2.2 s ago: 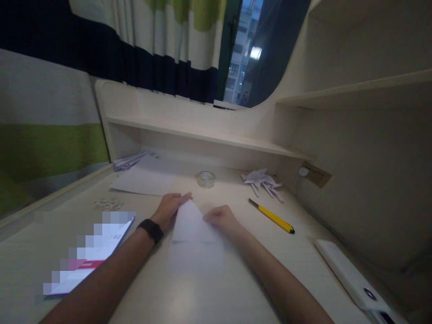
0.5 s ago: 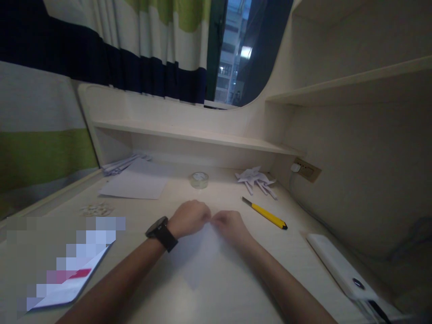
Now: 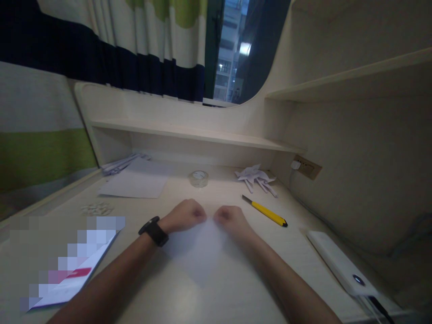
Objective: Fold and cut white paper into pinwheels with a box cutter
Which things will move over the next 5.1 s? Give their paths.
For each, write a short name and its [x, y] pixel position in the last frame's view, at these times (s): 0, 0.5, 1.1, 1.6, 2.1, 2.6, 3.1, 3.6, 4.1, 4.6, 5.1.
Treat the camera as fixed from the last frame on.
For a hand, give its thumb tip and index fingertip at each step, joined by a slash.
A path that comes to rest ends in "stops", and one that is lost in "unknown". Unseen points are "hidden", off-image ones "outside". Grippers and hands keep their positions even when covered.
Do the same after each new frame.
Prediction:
white paper sheet: [200, 247] [207, 237] [218, 236] [214, 234] [213, 242] [208, 211] [216, 191] [221, 189] [208, 214] [211, 230] [211, 233]
left hand: [204, 217]/[201, 226] [188, 220]/[182, 226] [172, 221]/[168, 225] [205, 215]/[201, 221] [206, 223]/[201, 229] [196, 202]/[194, 209] [209, 205]/[208, 206] [213, 214]/[212, 220] [195, 201]/[196, 206] [195, 219]/[191, 225] [194, 222]/[193, 226]
right hand: [217, 220]/[213, 221] [226, 216]/[227, 217] [236, 215]/[236, 215] [231, 215]/[232, 215] [227, 221]/[227, 224] [237, 192]/[232, 193] [217, 206]/[215, 207] [224, 202]/[221, 202] [221, 212]/[218, 214] [220, 220]/[217, 220] [219, 224]/[216, 223]

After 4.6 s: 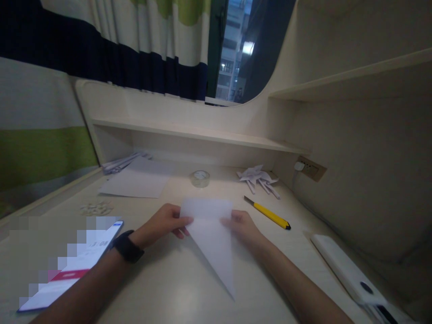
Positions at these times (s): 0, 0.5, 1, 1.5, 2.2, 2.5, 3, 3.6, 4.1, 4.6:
white paper sheet: [212, 232] [212, 235] [216, 244] [215, 240] [222, 245] [220, 235] [214, 219] [217, 231] [217, 235] [210, 243]
left hand: [197, 220]/[192, 227] [195, 223]/[194, 228] [191, 227]/[198, 219] [184, 215]/[195, 220] [209, 222]/[213, 218] [215, 202]/[212, 209] [218, 206]/[219, 208] [219, 218]/[223, 218] [223, 220]/[224, 220] [222, 215]/[218, 220]
right hand: [222, 222]/[219, 221] [221, 226]/[217, 225] [222, 228]/[218, 221] [225, 230]/[221, 224] [214, 230]/[216, 232] [216, 218]/[223, 223] [217, 210]/[215, 204] [223, 216]/[222, 212] [223, 215]/[222, 215] [224, 207]/[223, 210]

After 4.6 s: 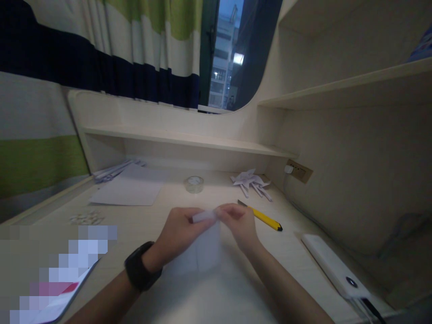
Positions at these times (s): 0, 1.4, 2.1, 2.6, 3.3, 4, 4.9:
white paper sheet: [203, 248] [196, 260] [195, 248] [190, 240] [190, 228] [187, 224] [185, 220]
left hand: [214, 219]/[211, 225] [209, 216]/[208, 224] [207, 215]/[201, 222] [201, 207]/[195, 214] [201, 211]/[197, 218] [196, 203]/[192, 212] [193, 202]/[191, 206]
right hand: [216, 211]/[215, 214] [209, 212]/[211, 221] [203, 223]/[208, 234] [200, 226]/[209, 237] [202, 223]/[207, 234] [202, 227]/[206, 232] [209, 219]/[208, 222]

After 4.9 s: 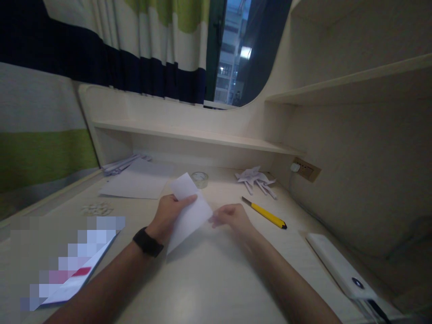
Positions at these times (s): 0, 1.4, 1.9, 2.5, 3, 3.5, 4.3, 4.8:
white paper sheet: [190, 213] [218, 232] [216, 240] [218, 237] [231, 228] [243, 214] [218, 251] [212, 250]
left hand: [198, 197]/[196, 200] [198, 205]/[203, 204] [210, 228]/[207, 234] [214, 223]/[203, 234] [210, 224]/[209, 230] [198, 212]/[198, 215] [209, 231]/[207, 237] [207, 228]/[206, 232]
right hand: [214, 214]/[212, 217] [226, 213]/[226, 215] [215, 218]/[216, 219] [218, 215]/[219, 217] [233, 207]/[234, 207] [242, 198]/[243, 198] [214, 231]/[214, 233] [215, 229]/[216, 232]

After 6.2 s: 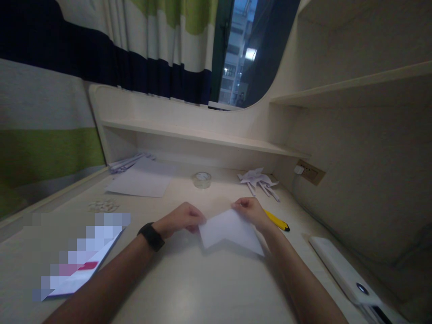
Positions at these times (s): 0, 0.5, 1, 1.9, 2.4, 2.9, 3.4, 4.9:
white paper sheet: [229, 229] [230, 224] [220, 246] [211, 245] [219, 236] [214, 229] [207, 233] [215, 253]
yellow box cutter: [275, 220] [275, 220] [275, 220] [275, 220] [275, 220] [275, 220] [275, 220] [245, 262]
left hand: [207, 222]/[206, 228] [201, 203]/[203, 207] [211, 227]/[207, 234] [204, 226]/[200, 231] [201, 220]/[197, 228] [201, 209]/[193, 222] [198, 209]/[186, 220] [216, 246]/[223, 230]
right hand: [230, 205]/[233, 211] [232, 201]/[235, 208] [217, 227]/[216, 229] [229, 221]/[224, 219] [226, 222]/[227, 223] [223, 219]/[225, 222] [243, 207]/[242, 212] [251, 284]/[244, 273]

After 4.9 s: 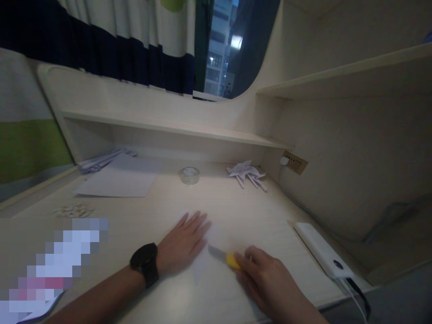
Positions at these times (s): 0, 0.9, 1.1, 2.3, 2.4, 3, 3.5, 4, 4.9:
white paper sheet: [205, 248] [205, 249] [205, 248] [202, 248] [202, 248] [198, 258] [195, 264] [191, 265] hidden
yellow box cutter: [233, 261] [232, 260] [231, 262] [230, 245] [229, 242] [225, 246] stops
left hand: [206, 241]/[213, 225] [199, 239]/[209, 220] [200, 238]/[209, 221] [202, 236]/[210, 225] [197, 239]/[211, 227] [212, 226]/[210, 221] [214, 234]/[214, 218] [214, 236]/[213, 219] unknown
right hand: [242, 274]/[234, 264] [241, 271]/[236, 259] [241, 274]/[234, 260] [239, 255]/[234, 245] [237, 251]/[231, 241] [235, 257]/[227, 245] [235, 254]/[227, 245] [236, 258]/[228, 246] [236, 262]/[228, 250]

